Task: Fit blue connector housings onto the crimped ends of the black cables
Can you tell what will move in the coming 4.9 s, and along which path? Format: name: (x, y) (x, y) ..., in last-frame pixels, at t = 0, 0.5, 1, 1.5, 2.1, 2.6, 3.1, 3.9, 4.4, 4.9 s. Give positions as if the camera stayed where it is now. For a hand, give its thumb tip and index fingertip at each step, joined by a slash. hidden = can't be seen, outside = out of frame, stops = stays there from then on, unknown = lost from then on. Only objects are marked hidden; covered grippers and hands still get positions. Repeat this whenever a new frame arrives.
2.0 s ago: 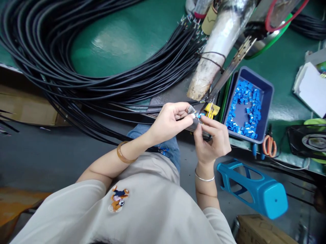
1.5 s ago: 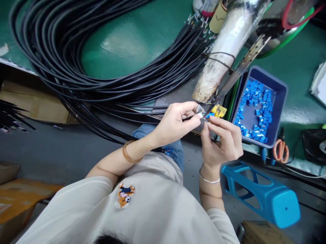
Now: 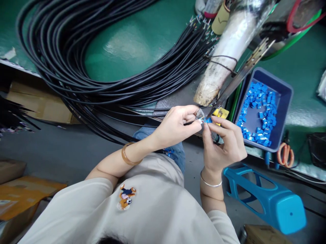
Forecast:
black cable with metal end: (195, 119) (194, 122) (192, 127) (196, 120) (194, 121) (193, 121) (191, 135) (190, 129) stops
blue connector housing: (208, 121) (208, 125) (207, 130) (209, 122) (207, 123) (207, 124) (208, 135) (207, 133) (209, 128) (207, 128)
thin silver solder wire: hidden hidden hidden hidden (232, 104) (233, 104) (233, 106) (230, 113) (229, 118) (230, 119)
left hand: (198, 123)/(189, 125) (198, 126)/(189, 130) (196, 130)/(189, 136) (200, 125)/(194, 129) (198, 125)/(193, 130) (197, 125)/(193, 130) (198, 137)/(197, 140) (199, 134)/(194, 139) (199, 131)/(196, 133) (199, 130)/(196, 134)
right hand: (206, 125)/(207, 125) (208, 127)/(213, 126) (222, 132)/(225, 130) (207, 129)/(210, 129) (204, 130)/(207, 131) (203, 131)/(205, 133) (217, 128)/(220, 133) (209, 134)/(213, 136) (205, 138)/(205, 127) (205, 138)/(203, 128)

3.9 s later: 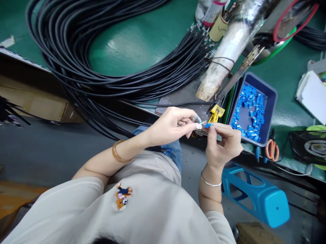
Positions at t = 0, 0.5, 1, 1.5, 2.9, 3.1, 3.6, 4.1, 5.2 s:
black cable with metal end: (192, 123) (192, 122) (192, 122) (192, 121) (195, 115) (196, 115) (197, 115) (194, 118) (194, 117)
blue connector housing: (208, 126) (209, 122) (207, 122) (205, 123) (208, 116) (209, 116) (209, 117) (206, 119) (207, 116)
thin silver solder wire: (228, 108) (227, 112) (227, 114) hidden (232, 96) stops
left hand: (201, 126)/(196, 132) (200, 125)/(197, 127) (200, 124)/(197, 128) (199, 124)/(196, 128) (200, 117)/(198, 121) (202, 116)/(199, 121) (202, 117)/(197, 122) (202, 121)/(198, 124) (199, 120)/(198, 123)
right hand: (209, 128)/(213, 129) (205, 132)/(206, 121) (205, 132)/(203, 122) (226, 135)/(238, 130) (206, 124)/(211, 124) (206, 125)/(209, 125) (206, 124)/(209, 123) (205, 127)/(208, 126) (204, 125)/(207, 127)

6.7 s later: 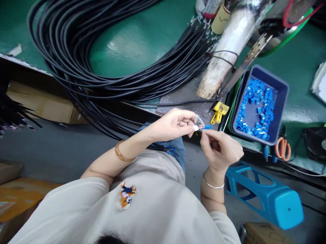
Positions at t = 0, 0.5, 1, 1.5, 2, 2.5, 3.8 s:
black cable with metal end: (191, 125) (193, 121) (196, 111) stops
blue connector housing: (207, 127) (208, 123) (209, 114) stops
thin silver solder wire: (229, 113) (229, 102) (234, 94) hidden hidden hidden hidden
left hand: (200, 130)/(196, 132) (203, 128)/(197, 128) (204, 117)/(202, 119) (206, 115)/(202, 117) (206, 114)/(203, 117) (205, 116)/(205, 118) (207, 116)/(206, 118)
right hand: (203, 132)/(202, 132) (209, 129)/(212, 128) (207, 124)/(211, 122) (209, 122)/(211, 121) (209, 121)/(211, 119) stops

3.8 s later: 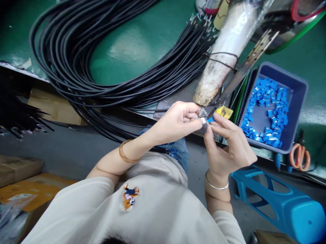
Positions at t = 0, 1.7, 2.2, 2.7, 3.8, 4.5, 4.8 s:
black cable with metal end: (197, 118) (161, 144) hidden hidden hidden hidden hidden
blue connector housing: (210, 120) (168, 146) hidden hidden hidden hidden hidden
black cable with metal end: hidden hidden (205, 150) (184, 132) (189, 131) (191, 133) (190, 136)
blue connector housing: hidden hidden hidden (271, 118) (216, 128) (208, 133) (207, 134)
thin silver solder wire: hidden hidden (265, 73) (271, 90) hidden hidden hidden
left hand: (205, 123)/(205, 125) (161, 145)/(162, 147) (208, 153)/(206, 153) (201, 141)/(194, 136) (205, 135)/(194, 141) (206, 145)/(192, 145) (202, 146)/(190, 148)

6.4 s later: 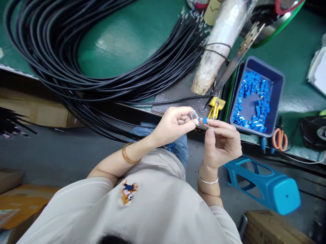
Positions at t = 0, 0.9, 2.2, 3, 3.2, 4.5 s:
black cable with metal end: (190, 119) (192, 113) (192, 108) stops
blue connector housing: (205, 121) (207, 114) (205, 110) (206, 110) (206, 110) (205, 112)
left hand: (200, 122)/(191, 126) (203, 118)/(194, 122) (199, 112)/(193, 118) (200, 113)/(195, 116) (200, 112)/(192, 115) (200, 114)/(192, 118)
right hand: (207, 129)/(209, 130) (206, 125)/(209, 123) (203, 120)/(205, 122) (204, 120)/(206, 120) stops

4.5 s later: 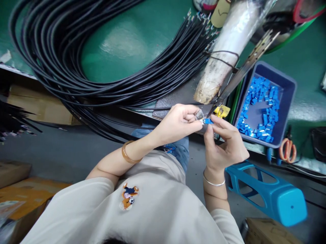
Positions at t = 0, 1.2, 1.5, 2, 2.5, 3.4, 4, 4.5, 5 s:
black cable with metal end: (196, 118) (195, 121) (194, 121) (193, 124) (190, 132) stops
blue connector housing: (208, 121) (206, 124) (207, 124) (207, 125) (203, 129) (212, 131) (211, 130) (208, 134) hidden
thin silver solder wire: hidden hidden hidden hidden (211, 113) (224, 107) (226, 107) (224, 106) (221, 111)
left hand: (202, 123)/(194, 126) (197, 127)/(190, 128) (198, 128)/(192, 130) (198, 129)/(191, 131) (196, 135)/(193, 138) (200, 137)/(197, 139) (198, 135)/(194, 140) (199, 136)/(191, 143) (200, 137)/(193, 142)
right hand: (208, 128)/(209, 127) (208, 132)/(209, 133) (202, 133)/(203, 135) (213, 133)/(214, 134) (204, 133)/(205, 135) (203, 134)/(205, 136) (203, 134)/(205, 136) (206, 132)/(206, 128) (203, 133)/(203, 132)

